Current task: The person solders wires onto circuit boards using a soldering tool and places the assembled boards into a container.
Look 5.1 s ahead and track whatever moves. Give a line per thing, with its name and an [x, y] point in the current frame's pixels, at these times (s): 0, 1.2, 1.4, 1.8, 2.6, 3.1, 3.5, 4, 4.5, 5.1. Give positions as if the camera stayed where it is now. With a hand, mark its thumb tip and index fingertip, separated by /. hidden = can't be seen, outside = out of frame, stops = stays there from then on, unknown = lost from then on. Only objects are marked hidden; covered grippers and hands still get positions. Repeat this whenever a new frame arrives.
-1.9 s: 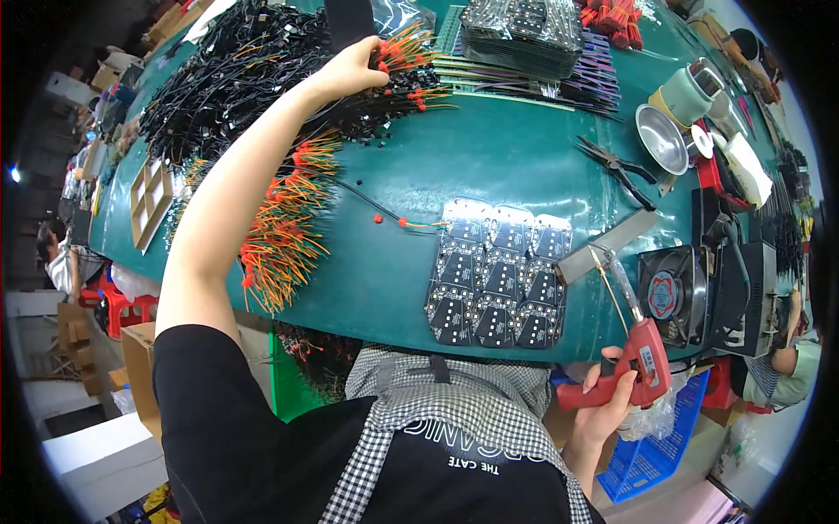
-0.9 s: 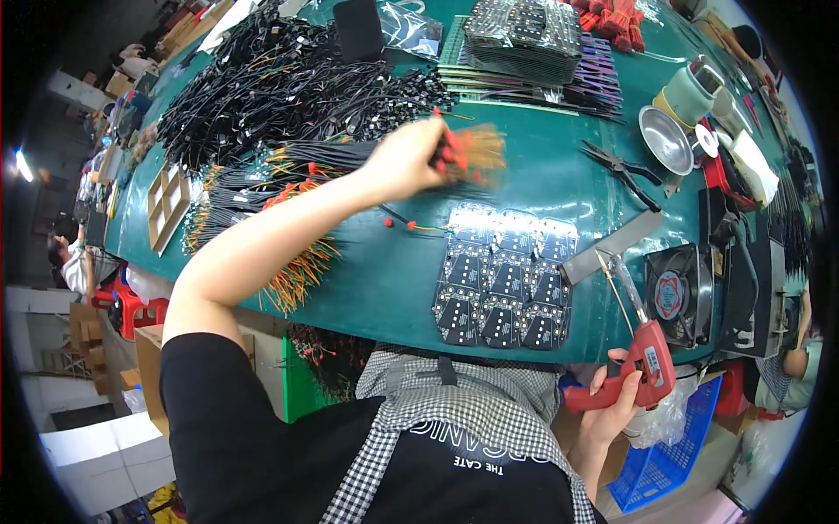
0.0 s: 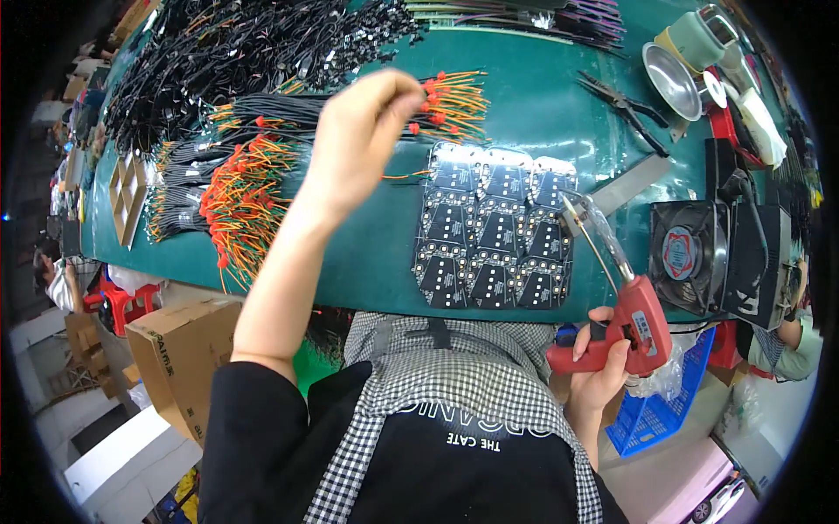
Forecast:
red soldering gun: [637, 321] [589, 304] [589, 304] [596, 313] [592, 309] [587, 313] [602, 311] [613, 313] [619, 320] [613, 317]
black cable with red plug: hidden [361, 162] [361, 161] [360, 159] [355, 174] [358, 177] [357, 177] [403, 194] stops
left hand: [419, 101]/[417, 93] [469, 194]/[467, 186] [469, 194]/[466, 186] [468, 189]/[466, 180] [468, 197]/[470, 192] [472, 199]/[473, 191] [470, 195]/[473, 186] [441, 144]/[438, 135] [494, 209]/[517, 194] [493, 209]/[518, 192]
right hand: [629, 341]/[627, 296] [564, 337]/[557, 301] [562, 334]/[560, 301] [562, 343]/[569, 293] [569, 340]/[562, 297] [557, 345]/[563, 298] [578, 341]/[571, 299] [592, 342]/[586, 299] [597, 349]/[591, 304] [593, 340]/[585, 306]

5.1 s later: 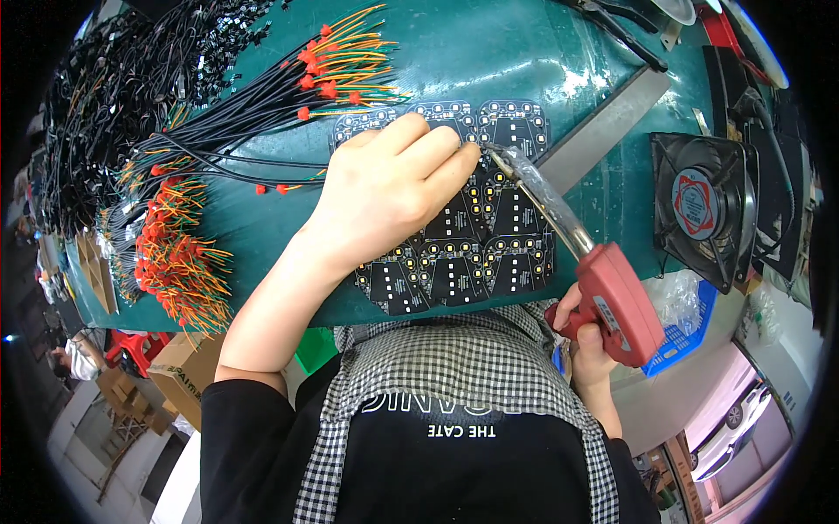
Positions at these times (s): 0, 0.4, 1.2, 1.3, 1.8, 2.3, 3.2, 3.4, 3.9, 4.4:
red soldering gun: [613, 291] [604, 297] [611, 300] [610, 301] [611, 303] [625, 301] [557, 335] [544, 330] stops
left hand: [437, 177]/[465, 150] [437, 173]/[467, 149] [447, 191]/[477, 160] [448, 191]/[476, 160] [454, 185]/[470, 158] [340, 124]/[346, 103] [350, 237]/[344, 228] [356, 241]/[351, 234] [355, 233]/[348, 228] [353, 240]/[340, 233]
right hand: [588, 331]/[580, 271] [554, 334]/[587, 257] [586, 336]/[578, 274] [580, 338]/[581, 272] [569, 344]/[585, 265] [597, 341]/[601, 270] [522, 379]/[534, 293] [499, 373]/[526, 287] [495, 369]/[518, 294] [506, 378]/[525, 286]

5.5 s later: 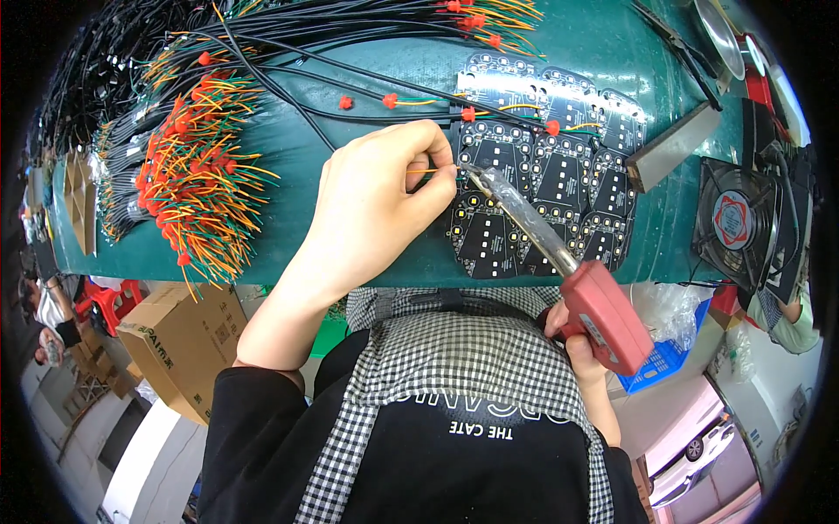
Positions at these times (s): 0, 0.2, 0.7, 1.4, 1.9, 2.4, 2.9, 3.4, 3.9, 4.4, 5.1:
red soldering gun: [600, 305] [600, 307] [654, 303] [656, 309] [644, 320] [627, 324] [626, 326] [635, 322] [625, 316] [649, 320] [662, 320]
black cable with red plug: [320, 134] [319, 134] [351, 154] stops
black cable with red plug: hidden hidden hidden hidden [392, 113] [404, 136] [404, 137] [402, 141] [401, 140] [395, 114] [440, 156]
left hand: [434, 171]/[429, 168] [432, 171]/[428, 167] [468, 52]/[473, 29] [527, 49]/[525, 38] [490, 186]/[518, 172] [482, 216]/[519, 186] [477, 216]/[515, 185] [485, 205]/[518, 184] [483, 202]/[517, 180] [491, 184]/[520, 166] [513, 21]/[535, 7]
right hand: [557, 346]/[575, 266] [554, 348]/[575, 270] [632, 342]/[620, 270] [634, 346]/[625, 276] [623, 359]/[615, 287] [608, 359]/[598, 296] [595, 366]/[603, 288] [616, 361]/[605, 290] [597, 356]/[603, 278] [629, 358]/[610, 292] [643, 357]/[626, 289]

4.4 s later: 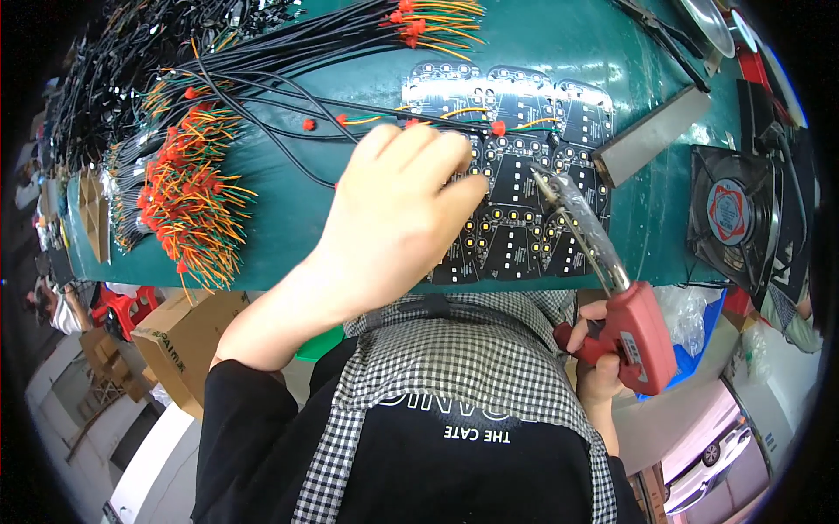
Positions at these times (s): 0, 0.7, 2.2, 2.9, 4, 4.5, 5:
red soldering gun: [634, 325] [651, 325] [644, 339] [629, 336] [645, 350] [582, 349] [573, 350]
black cable with red plug: [343, 132] [384, 171] stops
black cable with red plug: hidden hidden [401, 179] [403, 180] [449, 192] stops
black cable with red plug: hidden hidden hidden hidden hidden [300, 188] [313, 199]
left hand: [445, 190]/[471, 170] [443, 25]/[461, 5] [500, 221]/[534, 198] [508, 206]/[534, 185] [462, 36]/[478, 18] [397, 249]/[397, 239] [405, 245]/[404, 235]
right hand: [608, 367]/[595, 295] [626, 365]/[614, 292] [622, 376]/[606, 313] [590, 366]/[608, 301] [618, 386]/[613, 315] [553, 393]/[555, 310] [533, 394]/[549, 311]

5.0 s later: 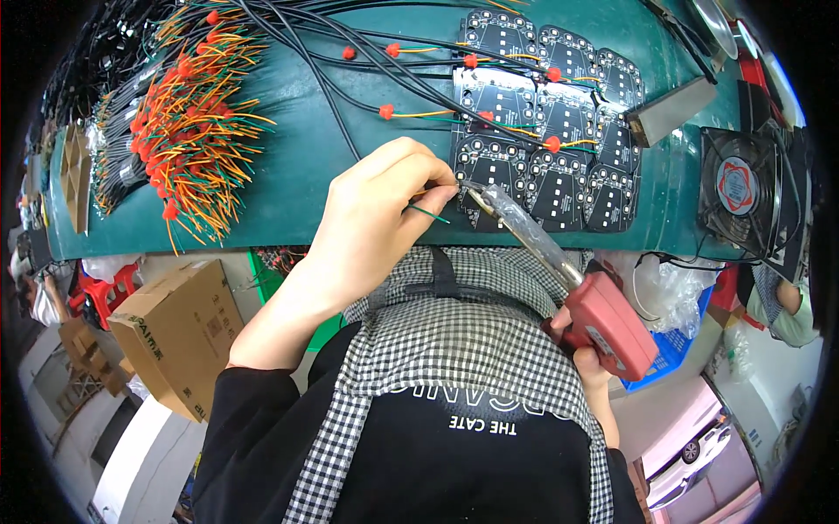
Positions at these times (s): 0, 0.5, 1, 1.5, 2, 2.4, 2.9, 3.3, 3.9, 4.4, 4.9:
red soldering gun: [604, 314] [599, 314] [614, 314] [606, 317] [601, 320] [636, 318] [655, 310] [650, 321] [623, 325] [613, 328] [625, 328]
black cable with red plug: [345, 132] [342, 131] [339, 123] [332, 110] [332, 112] [352, 143] stops
black cable with red plug: hidden hidden hidden hidden hidden hidden hidden [385, 67] [396, 129] [397, 129] [404, 135]
left hand: [441, 193]/[443, 180] [439, 192]/[441, 179] [423, 204]/[429, 184] [430, 205]/[433, 197] [433, 201]/[432, 198] [437, 183]/[436, 176] outside [501, 156]/[534, 143] [472, 224]/[509, 195] [475, 222]/[509, 193] [474, 232]/[512, 202]
right hand: [572, 358]/[574, 278] [561, 358]/[574, 284] [586, 366]/[581, 280] [577, 364]/[574, 281] [563, 361]/[570, 293] [614, 365]/[592, 291] [642, 350]/[623, 281] [634, 364]/[613, 294] [594, 365]/[598, 288] [570, 363]/[590, 301] [604, 366]/[604, 287]

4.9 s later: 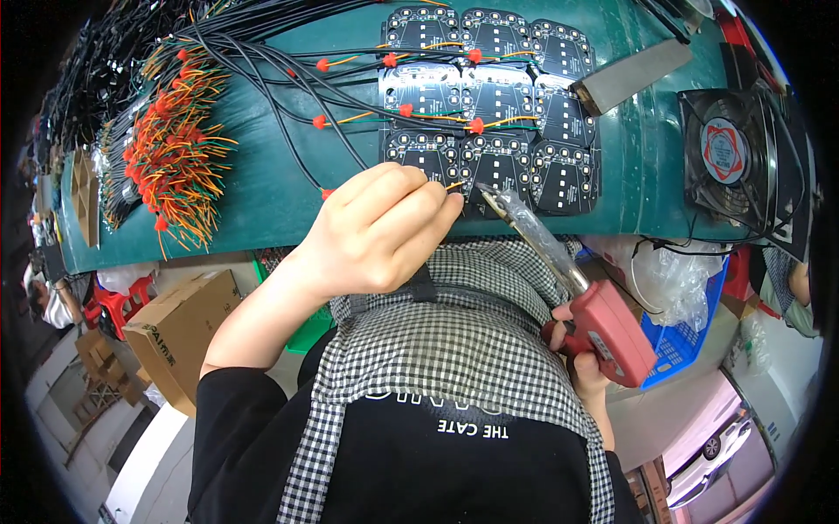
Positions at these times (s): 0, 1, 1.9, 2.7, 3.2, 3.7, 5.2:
red soldering gun: [606, 322] [620, 321] [646, 310] [625, 337] [614, 341] [638, 338] [694, 278]
black cable with red plug: [345, 141] [343, 134] [351, 169] stops
black cable with red plug: hidden hidden [341, 79] [380, 161] [380, 162] [381, 161] [373, 160]
left hand: [421, 227]/[453, 194] [427, 207]/[453, 185] [488, 113]/[508, 101] [510, 206]/[511, 198] [508, 211]/[508, 201] [506, 212]/[512, 200] [506, 195]/[509, 182]
right hand: [578, 364]/[584, 280] [595, 369]/[581, 291] [623, 352]/[609, 284] [602, 376]/[596, 305] [581, 372]/[593, 305] [615, 376]/[599, 312] [698, 322]/[674, 231]

